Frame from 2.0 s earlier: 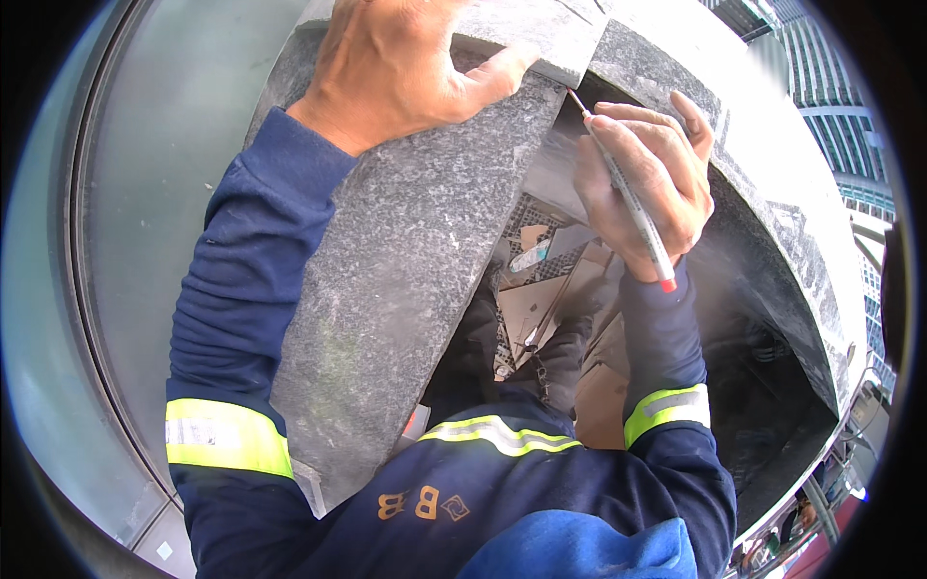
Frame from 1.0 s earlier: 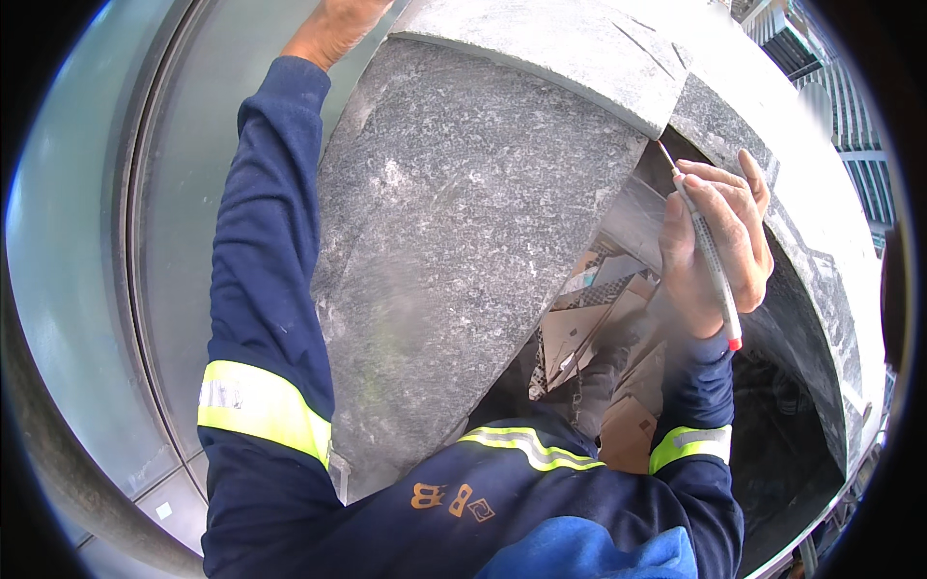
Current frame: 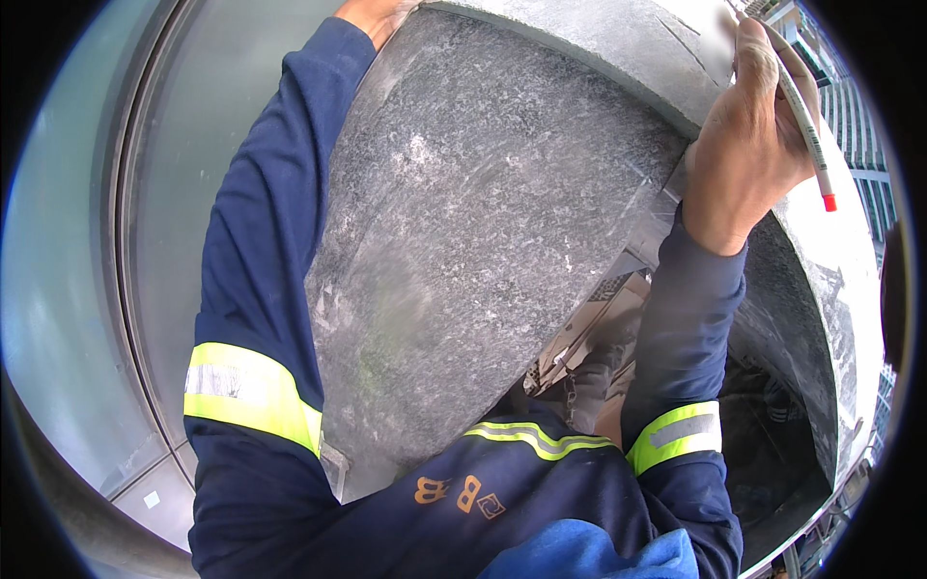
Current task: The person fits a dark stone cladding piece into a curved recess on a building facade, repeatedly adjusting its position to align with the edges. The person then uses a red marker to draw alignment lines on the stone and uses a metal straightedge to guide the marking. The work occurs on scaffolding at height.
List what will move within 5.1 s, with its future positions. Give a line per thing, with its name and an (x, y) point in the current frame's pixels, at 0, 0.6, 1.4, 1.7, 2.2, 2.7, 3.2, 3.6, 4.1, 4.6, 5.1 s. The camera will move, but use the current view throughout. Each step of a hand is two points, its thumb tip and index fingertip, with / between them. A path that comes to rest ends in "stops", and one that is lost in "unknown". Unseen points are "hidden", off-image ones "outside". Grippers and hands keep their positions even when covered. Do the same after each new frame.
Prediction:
dark grey rectangular stone piece: (608, 36) (612, 37) (621, 37) (621, 41) (609, 42) (625, 45) (650, 66) (622, 62) (641, 70) (640, 72) (632, 69)
white marker with red end: (801, 113) (799, 109) (804, 60) (810, 83) (804, 82) (811, 88) (794, 225) (741, 74) hidden hidden hidden
right hand: (753, 38)/(748, 23) (753, 36)/(746, 25) outside (764, 3)/outside (761, 6)/outside (760, 23)/(747, 8) (755, 148)/(766, 125) (717, 24)/(716, 16) outside/(716, 7) outside outside

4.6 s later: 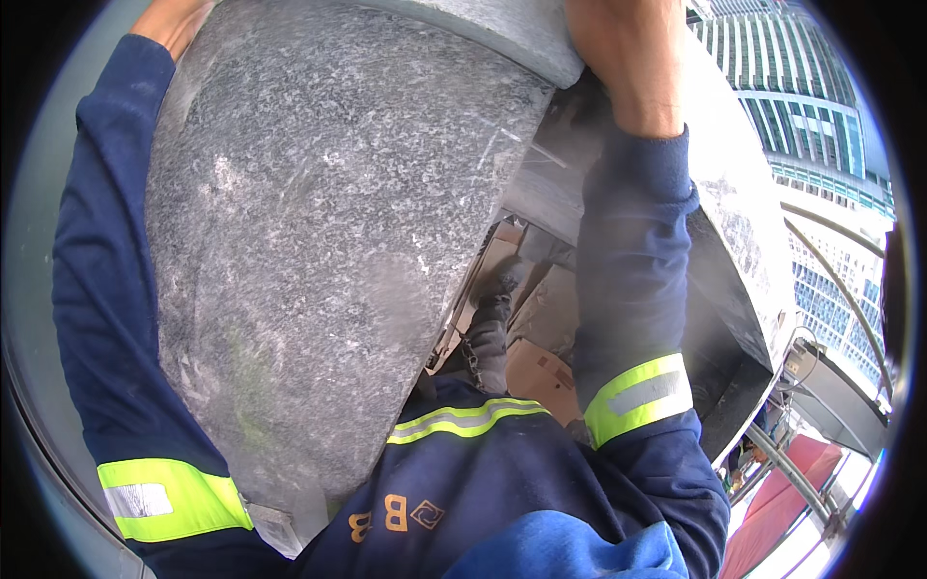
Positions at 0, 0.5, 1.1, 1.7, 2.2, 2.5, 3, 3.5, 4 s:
dark grey rectangular stone piece: (485, 20) (475, 18) outside outside outside outside outside stops
white marker with red end: hidden hidden outside (751, 41) (686, 191) (658, 202) stops
right hand: outside outside outside outside (636, 142)/(648, 99) (598, 144)/(609, 126) (586, 138)/(599, 119) (591, 137)/(603, 120) (593, 133)/(600, 117)

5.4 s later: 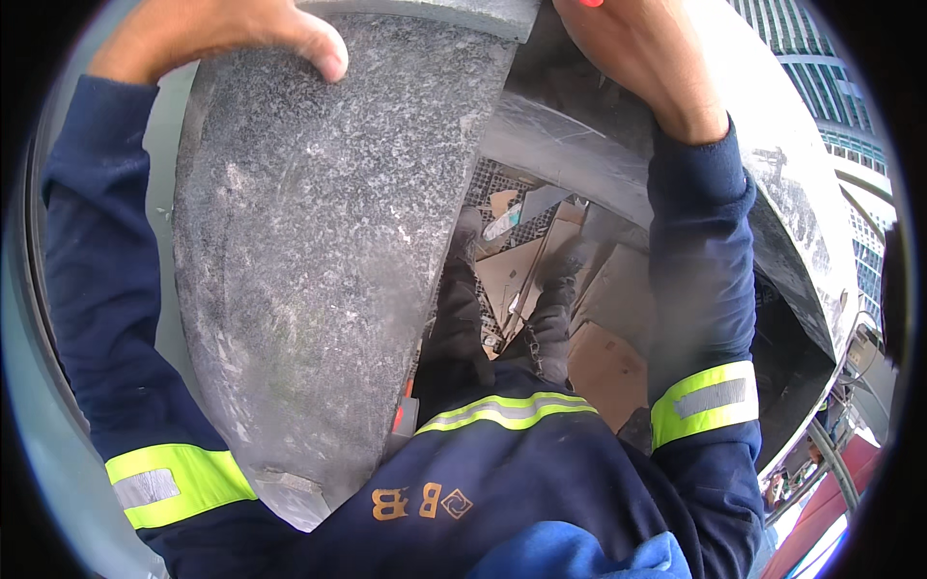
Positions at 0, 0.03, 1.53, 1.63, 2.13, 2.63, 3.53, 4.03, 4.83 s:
dark grey rectangular stone piece: (427, 9) (435, 12) (738, 372) (725, 381) (693, 395) (687, 394) (684, 388) (688, 393) (685, 397)
white marker with red end: (589, 3) (592, 9) (822, 448) (809, 449) (774, 428) (762, 427) (759, 430) (746, 435) (753, 433)
left hand: (322, 57)/outside (334, 52)/outside (733, 395)/(723, 363) (720, 403)/(707, 373) (695, 415)/(671, 382) (690, 413)/(663, 380) (688, 407)/(662, 371) (694, 416)/(666, 379) (690, 422)/(667, 383)
right hand: outside outside (820, 439)/(835, 402) (802, 436)/(811, 409) (754, 405)/(765, 397) (747, 400)/(757, 398) (744, 403)/(754, 401) (730, 409)/(742, 405) (741, 403)/(753, 403)

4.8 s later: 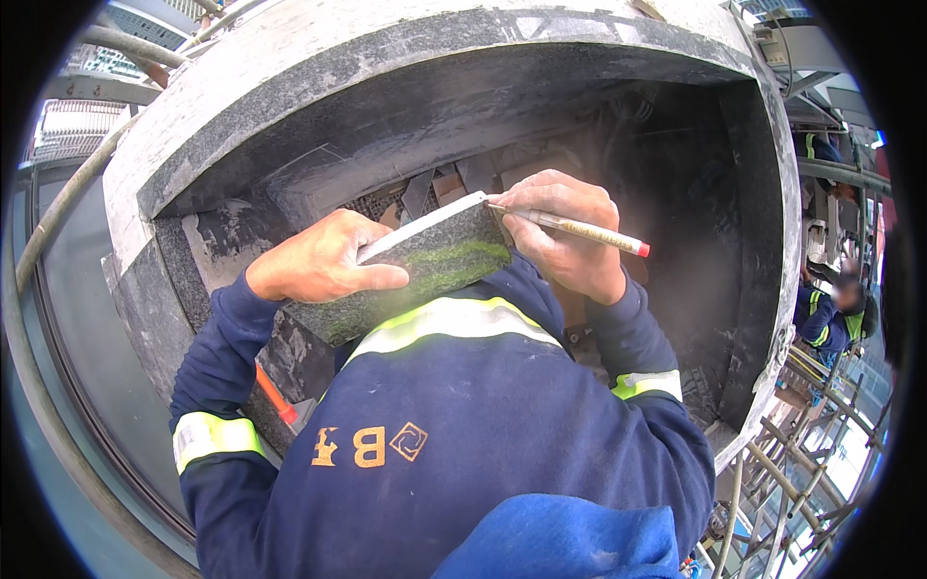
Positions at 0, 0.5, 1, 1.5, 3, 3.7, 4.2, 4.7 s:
dark grey rectangular stone piece: (408, 268) (408, 269) (408, 265) (407, 262) (347, 278) (151, 308) (195, 324) (233, 342)
white marker with red end: (577, 227) (578, 246) (577, 251) (578, 245) (523, 176) (498, 161) (317, 259) (297, 259)
left hand: (410, 284)/(394, 270) (407, 281)/(395, 268) (409, 279)/(397, 265) (408, 277)/(396, 266) (346, 264)/(350, 249) (128, 318)/(140, 302) (182, 319)/(185, 307) (222, 333)/(225, 320)
right hand: (511, 216)/(506, 205) (516, 239)/(511, 221) (517, 243)/(513, 226) (517, 236)/(512, 222) (462, 185)/(455, 179) (429, 165)/(423, 160) (292, 282)/(236, 249) (233, 290)/(205, 235)

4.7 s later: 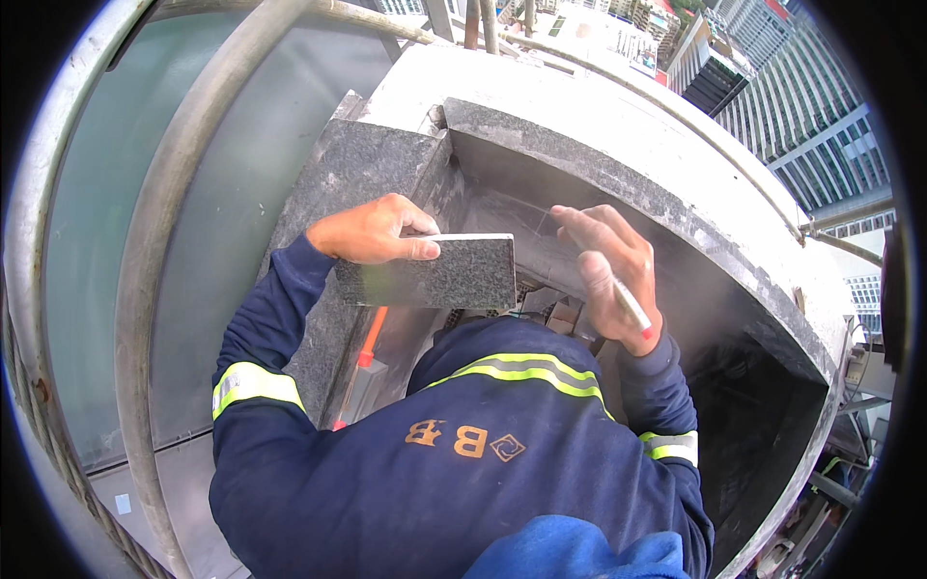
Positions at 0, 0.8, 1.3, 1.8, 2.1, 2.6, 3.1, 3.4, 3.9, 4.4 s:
dark grey rectangular stone piece: (427, 271) (349, 199) (358, 199) hidden hidden hidden hidden hidden hidden hidden
white marker with red end: (620, 292) (632, 235) (646, 273) (677, 340) (680, 413) (761, 479) (635, 566) outside outside outside
left hand: (439, 259)/(429, 250) (357, 161)/(321, 186) (364, 168)/(340, 181) (451, 207)/(454, 174) (572, 275)/(577, 250) (693, 321)/(690, 315) (680, 442)/(683, 441) (662, 557)/(659, 559) outside outside
right hand: (563, 262)/(561, 211) (604, 194)/(599, 193) (632, 237)/(624, 236) (686, 308)/(685, 301) (697, 390)/(700, 386) (773, 465)/(778, 473) (653, 563)/(651, 567) outside outside outside

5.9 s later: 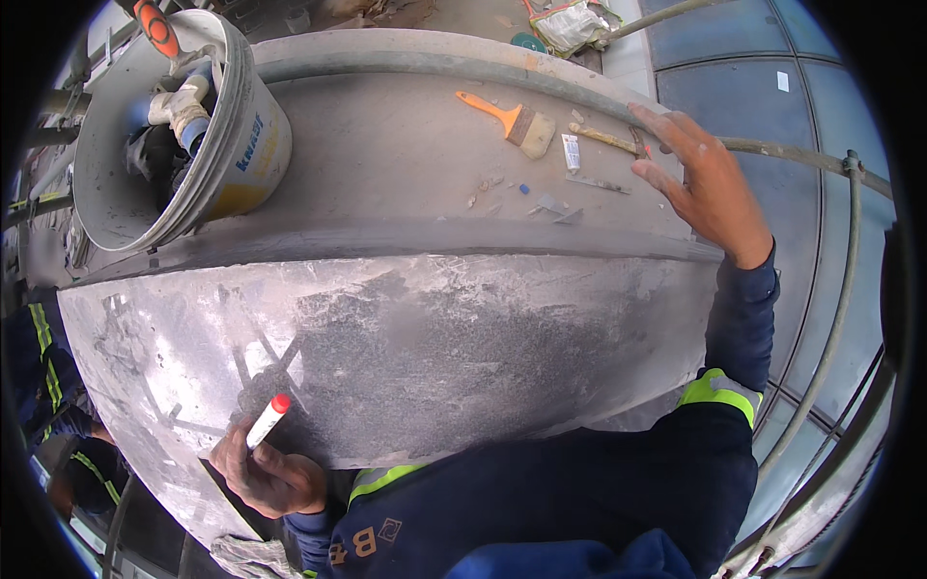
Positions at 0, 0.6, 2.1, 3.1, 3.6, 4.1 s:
white marker with red end: (265, 424) (299, 394) outside (252, 570) (226, 539) (236, 525)
left hand: (250, 445)/(230, 425) (276, 423)/(249, 417) outside (262, 574)/(250, 569) (238, 555)/(223, 546) (247, 539)/(234, 537)
right hand: (648, 165)/(639, 106) (593, 141)/(591, 124) (170, 197)/(160, 107) (137, 284)/(119, 210) (212, 307)/(200, 243) (285, 366)/(276, 296)

